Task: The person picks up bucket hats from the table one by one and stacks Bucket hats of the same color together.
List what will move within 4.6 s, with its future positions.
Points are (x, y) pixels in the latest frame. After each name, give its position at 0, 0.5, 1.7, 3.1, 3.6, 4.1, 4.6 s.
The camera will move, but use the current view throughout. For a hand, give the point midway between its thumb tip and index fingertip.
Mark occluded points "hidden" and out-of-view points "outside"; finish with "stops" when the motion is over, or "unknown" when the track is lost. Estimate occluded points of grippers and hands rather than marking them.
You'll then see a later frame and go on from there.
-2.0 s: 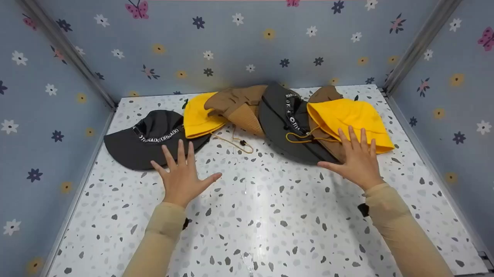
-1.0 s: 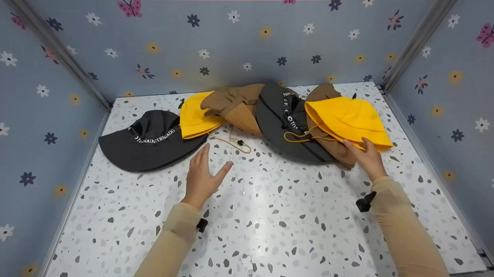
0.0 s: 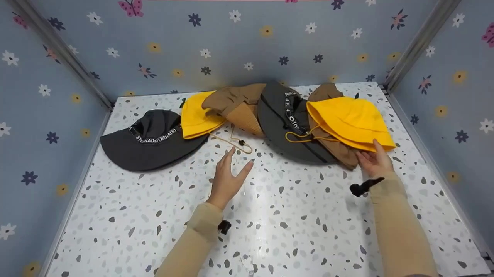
yellow bucket hat: (351, 121) (352, 121) (352, 114) (301, 116) (282, 130) (273, 135) (266, 139)
left hand: (238, 151) (241, 153) (246, 153) (244, 151) (229, 145) (222, 146) (214, 150)
right hand: (364, 141) (367, 136) (366, 128) (323, 129) (307, 139) (298, 144) (292, 148)

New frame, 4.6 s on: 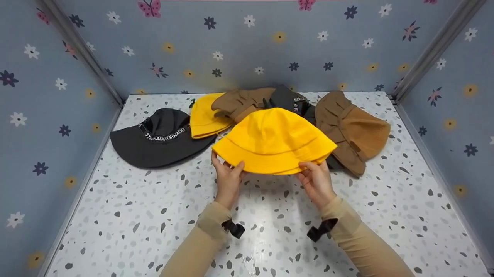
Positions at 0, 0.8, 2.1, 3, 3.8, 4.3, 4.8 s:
yellow bucket hat: (275, 142) (270, 150) (255, 164) (240, 179) (231, 195) (226, 198) (225, 202)
left hand: (223, 151) (219, 153) (200, 157) (192, 165) (188, 181) (184, 186) (181, 190)
right hand: (300, 153) (306, 146) (292, 162) (276, 171) (268, 187) (264, 190) (262, 194)

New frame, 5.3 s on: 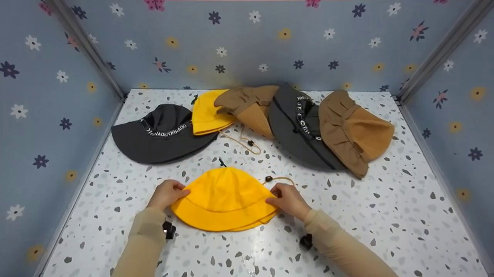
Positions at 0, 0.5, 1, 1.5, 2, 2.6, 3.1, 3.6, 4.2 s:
left hand: (182, 188) (182, 188) (181, 188) (179, 188) (179, 189) (182, 184) (200, 165) (210, 161) (214, 163)
right hand: (263, 194) (262, 194) (261, 194) (260, 195) (260, 194) (267, 186) (294, 164) (333, 153) (364, 160)

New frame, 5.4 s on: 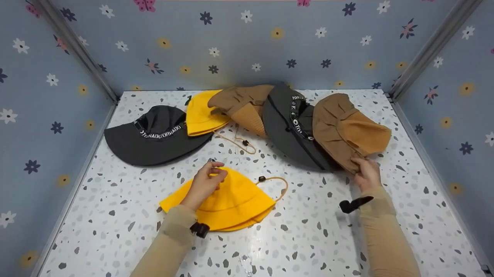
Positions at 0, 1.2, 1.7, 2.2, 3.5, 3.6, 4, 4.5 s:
brown bucket hat with tan knit crown: (349, 132) (351, 127) (343, 127) (328, 130) (290, 141) (289, 142) (286, 140) (282, 137)
left hand: (221, 164) (243, 161) (257, 148) (269, 139) (259, 140) stops
right hand: (347, 151) (353, 131) (350, 129) (339, 133) (318, 147) (317, 148) (319, 144) (330, 141)

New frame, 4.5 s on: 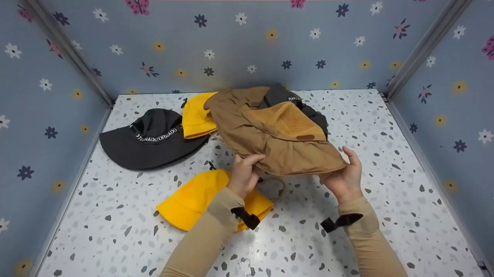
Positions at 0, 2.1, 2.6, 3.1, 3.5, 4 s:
brown bucket hat with tan knit crown: (278, 138) (285, 145) (290, 146) (291, 147) (295, 150) (301, 155)
right hand: (326, 142) (313, 152) (318, 154) (322, 155) (326, 158) (340, 154)

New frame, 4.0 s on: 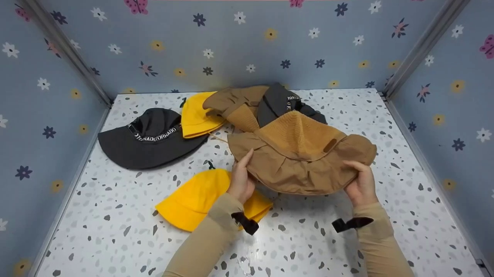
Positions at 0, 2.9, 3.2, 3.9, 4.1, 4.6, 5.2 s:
brown bucket hat with tan knit crown: (300, 154) (325, 194) (325, 194) (329, 196) (328, 196) (325, 197) (325, 197)
left hand: (247, 142) (260, 168) stops

